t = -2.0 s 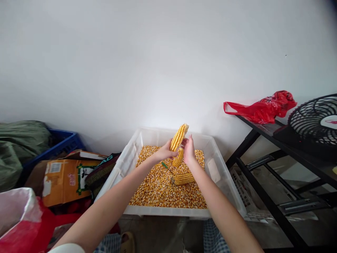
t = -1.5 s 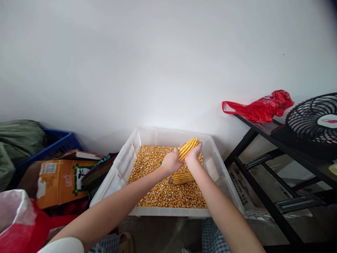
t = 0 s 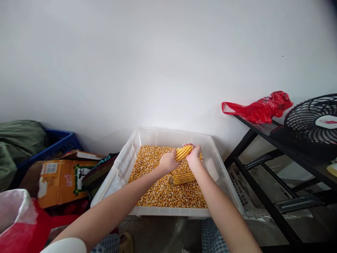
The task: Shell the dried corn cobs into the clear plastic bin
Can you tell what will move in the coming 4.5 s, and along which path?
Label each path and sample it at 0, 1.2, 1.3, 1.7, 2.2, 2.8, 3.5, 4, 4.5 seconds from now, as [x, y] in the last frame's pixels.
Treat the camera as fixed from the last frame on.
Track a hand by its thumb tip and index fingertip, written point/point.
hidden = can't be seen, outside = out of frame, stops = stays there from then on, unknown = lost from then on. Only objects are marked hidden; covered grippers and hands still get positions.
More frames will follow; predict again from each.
partly shelled yellow corn cob: [182, 153] [184, 151] [183, 152] [183, 154] [184, 150] [175, 144] [184, 150] [182, 148] [177, 148]
left hand: [179, 163]/[177, 156] [185, 162]/[184, 155] [179, 161]/[179, 153] [180, 161]/[179, 154] [185, 161]/[184, 154] [180, 153]/[178, 148] [183, 164]/[181, 154] [185, 161]/[184, 152] [183, 158]/[183, 152]

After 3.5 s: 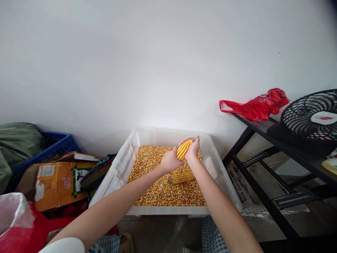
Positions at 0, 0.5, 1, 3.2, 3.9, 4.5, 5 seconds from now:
partly shelled yellow corn cob: [183, 150] [181, 148] [176, 148] [180, 149] [167, 150] [156, 151] [161, 149]
left hand: [182, 163]/[179, 153] [183, 161]/[182, 152] [182, 158]/[182, 152] [182, 164]/[179, 156] [165, 135]/[163, 140] unknown
right hand: [198, 137]/[190, 140] [202, 134]/[191, 138] [181, 136]/[179, 135] [191, 135]/[185, 134] [172, 148]/[171, 148] [156, 162]/[158, 156] [159, 157]/[160, 152]

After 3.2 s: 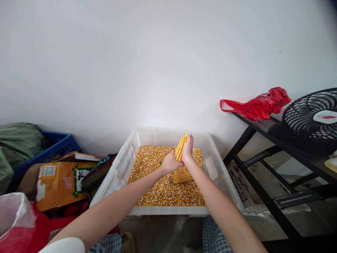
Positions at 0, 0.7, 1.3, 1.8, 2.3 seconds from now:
partly shelled yellow corn cob: [181, 148] [167, 149] [157, 151] [161, 149] [159, 150]
left hand: [182, 164]/[179, 156] [165, 135]/[163, 139] unknown
right hand: [191, 135]/[185, 134] [173, 148]/[172, 147] [156, 161]/[159, 155] [159, 157]/[161, 152] [157, 162]/[158, 155]

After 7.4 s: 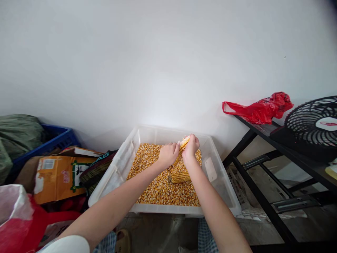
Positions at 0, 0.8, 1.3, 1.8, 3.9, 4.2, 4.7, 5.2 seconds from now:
partly shelled yellow corn cob: [182, 146] [179, 149] [183, 143] [184, 141] [175, 142] [181, 142] [186, 143] [186, 142]
left hand: [180, 143]/[178, 151] [165, 138]/[172, 149] [177, 139]/[178, 150] [168, 132]/[173, 143] [162, 134]/[169, 140] [171, 135]/[174, 141] [176, 137]/[179, 144] [180, 141]/[179, 144]
right hand: [191, 136]/[191, 137] [191, 136]/[191, 137] [196, 132]/[196, 133] [199, 132]/[197, 132] [187, 130]/[187, 132] [194, 135]/[194, 136] [199, 137]/[198, 138] [198, 135]/[197, 136]

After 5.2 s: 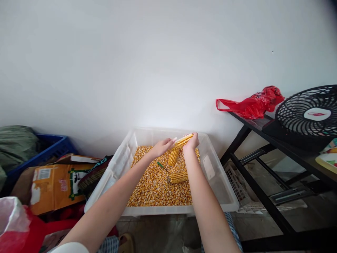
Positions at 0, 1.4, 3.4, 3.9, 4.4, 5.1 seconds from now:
partly shelled yellow corn cob: [181, 142] [171, 141] [155, 152] [161, 150] [167, 147] [137, 131]
left hand: [175, 141]/[175, 145] [166, 135]/[169, 145] unknown
right hand: [193, 134]/[192, 135] [174, 135]/[174, 134] [153, 150]/[153, 153] unknown

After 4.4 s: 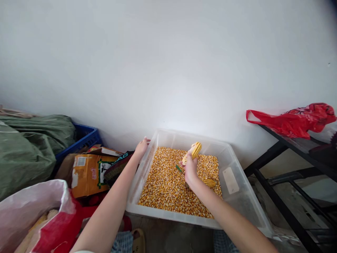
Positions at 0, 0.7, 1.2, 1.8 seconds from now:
partly shelled yellow corn cob: [192, 153] [173, 134] [183, 155] [190, 159]
left hand: [147, 137]/[152, 141] [123, 161]/[129, 158] [161, 144]/[160, 143] [185, 141]/[184, 147]
right hand: [191, 150]/[189, 149] [176, 144]/[176, 132] [187, 157]/[183, 154] [186, 162]/[187, 158]

